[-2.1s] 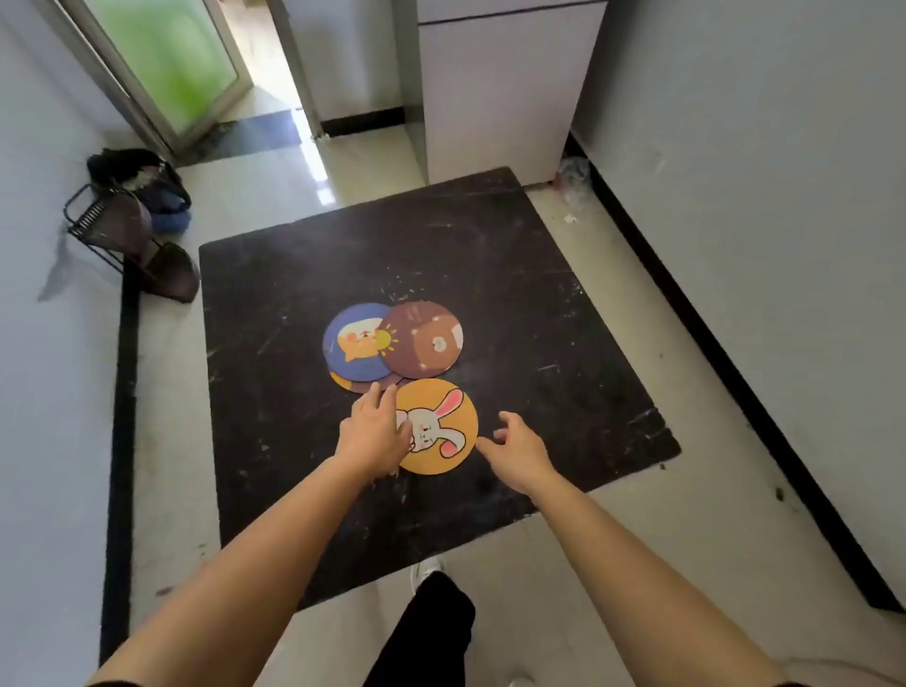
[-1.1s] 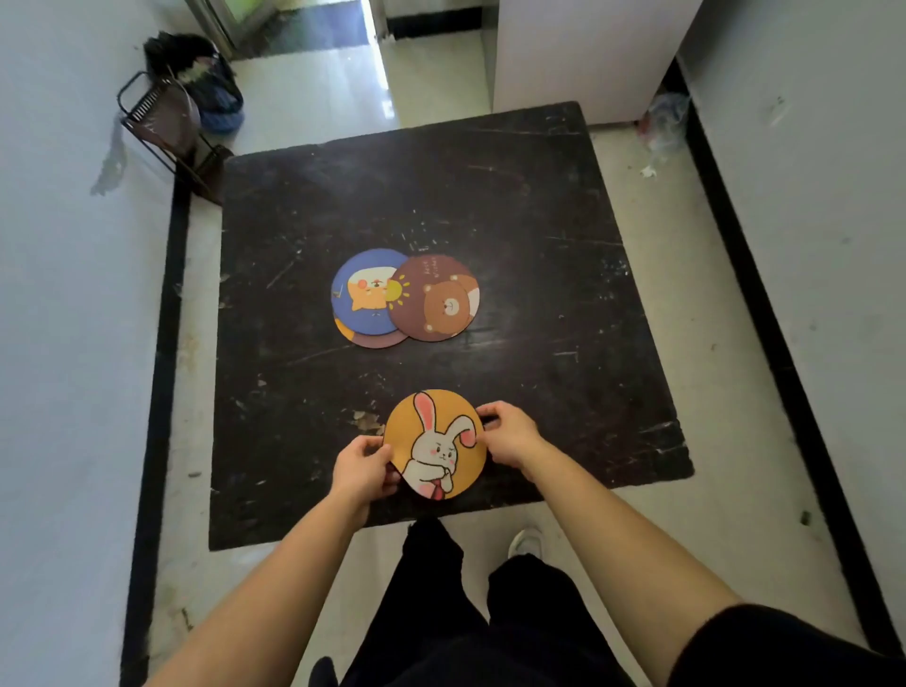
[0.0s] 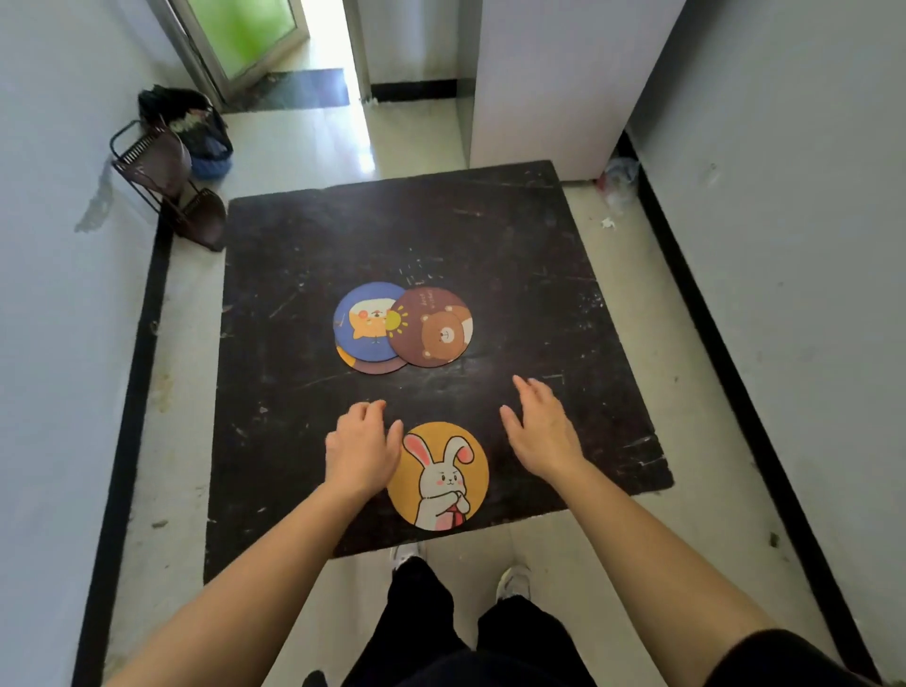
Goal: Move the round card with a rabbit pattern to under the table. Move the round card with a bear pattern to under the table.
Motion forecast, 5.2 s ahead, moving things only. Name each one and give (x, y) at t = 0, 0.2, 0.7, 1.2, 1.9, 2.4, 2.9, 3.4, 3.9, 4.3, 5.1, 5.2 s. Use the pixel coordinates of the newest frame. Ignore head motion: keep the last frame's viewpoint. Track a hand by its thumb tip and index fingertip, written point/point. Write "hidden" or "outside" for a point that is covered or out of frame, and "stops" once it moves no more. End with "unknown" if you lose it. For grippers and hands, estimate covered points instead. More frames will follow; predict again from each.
brown round card with bear and sun: (429, 326) (429, 326) (429, 326) (429, 326) (429, 326) (429, 326) (429, 326) (457, 322) (515, 293) (552, 303) stops
left hand: (397, 420)/(379, 403) (415, 293)/(394, 263) (589, 190)/(561, 145) (759, 193)/(712, 156) (591, 141)/(542, 132) (468, 228)/(427, 252) (443, 320)/(427, 357) (475, 333)/(478, 339) (541, 320)/(534, 327) (569, 324)/(568, 334) (518, 306)/(488, 330) (486, 277)/(447, 300)
right hand: (506, 405)/(519, 375) (544, 296)/(573, 253) (725, 200)/(773, 137) (872, 167)/(895, 107) (643, 91)/(633, 41) (474, 149)/(437, 117) (447, 264)/(410, 255) (461, 284)/(451, 290) (512, 246)/(508, 254) (545, 265)/(541, 267) (502, 226)/(473, 215) (474, 186)/(440, 166)

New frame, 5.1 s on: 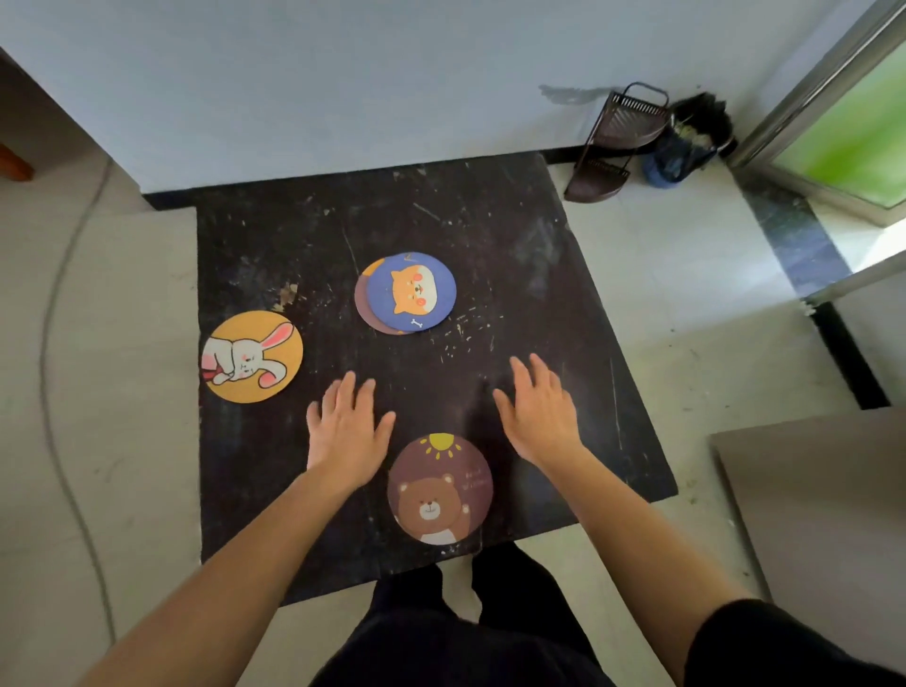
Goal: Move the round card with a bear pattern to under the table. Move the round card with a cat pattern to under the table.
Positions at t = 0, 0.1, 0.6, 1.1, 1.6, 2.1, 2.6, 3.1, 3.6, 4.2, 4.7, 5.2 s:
blue round cat card: (411, 292) (411, 292) (411, 292) (411, 292) (411, 292) (411, 292) (411, 292) (411, 292) (412, 288) (472, 279) (554, 303) (555, 303)
left hand: (388, 409)/(366, 380) (384, 348)/(360, 311) (575, 144)/(541, 40) (887, 190)/(862, 108) (873, 104)/(841, 43) outside (520, 112)/(469, 119) (494, 243)/(464, 282) (440, 301)/(436, 291) (497, 308)/(486, 318) (580, 335)/(571, 344) (579, 336)/(572, 351)
right hand: (501, 391)/(519, 360) (512, 332)/(536, 293) (722, 151)/(809, 57) outside outside outside (523, 25)/outside (466, 174)/(424, 156) (430, 251)/(401, 243) (474, 230)/(465, 234) (552, 256)/(561, 258) (548, 260)/(548, 262)

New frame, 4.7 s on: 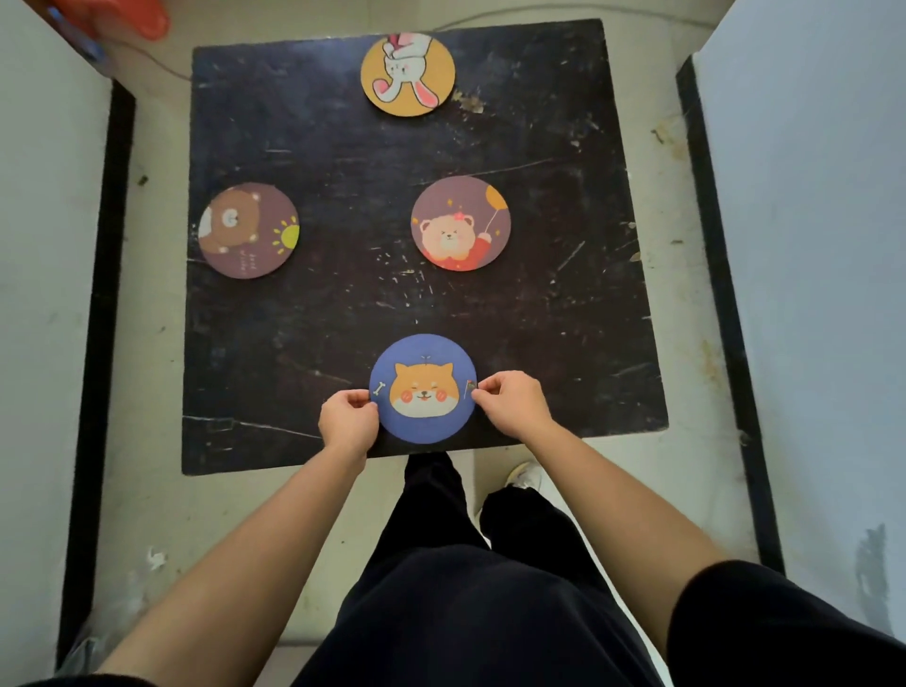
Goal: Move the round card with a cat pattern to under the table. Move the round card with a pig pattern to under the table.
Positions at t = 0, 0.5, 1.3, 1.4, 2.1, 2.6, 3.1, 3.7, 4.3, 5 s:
mauve round card with pink animal and balloon: (460, 222) (460, 222) (460, 222) (460, 222) (460, 222) (460, 222) (460, 222) (459, 224) (530, 222) (574, 225)
left hand: (373, 405)/(369, 397) (374, 405)/(364, 399) outside (400, 22)/outside (693, 154)/(629, 110) (647, 138)/(572, 133) (507, 164)/(448, 180) (464, 237)/(431, 268) (534, 245)/(528, 265) (605, 252)/(628, 255)
right hand: (478, 390)/(476, 404) (477, 389)/(482, 394) (589, 6)/outside (600, 23)/outside (848, 69)/outside (750, 10)/outside (528, 50)/(496, 2) (484, 179)/(465, 177) (520, 161)/(502, 168) (573, 175)/(553, 178)

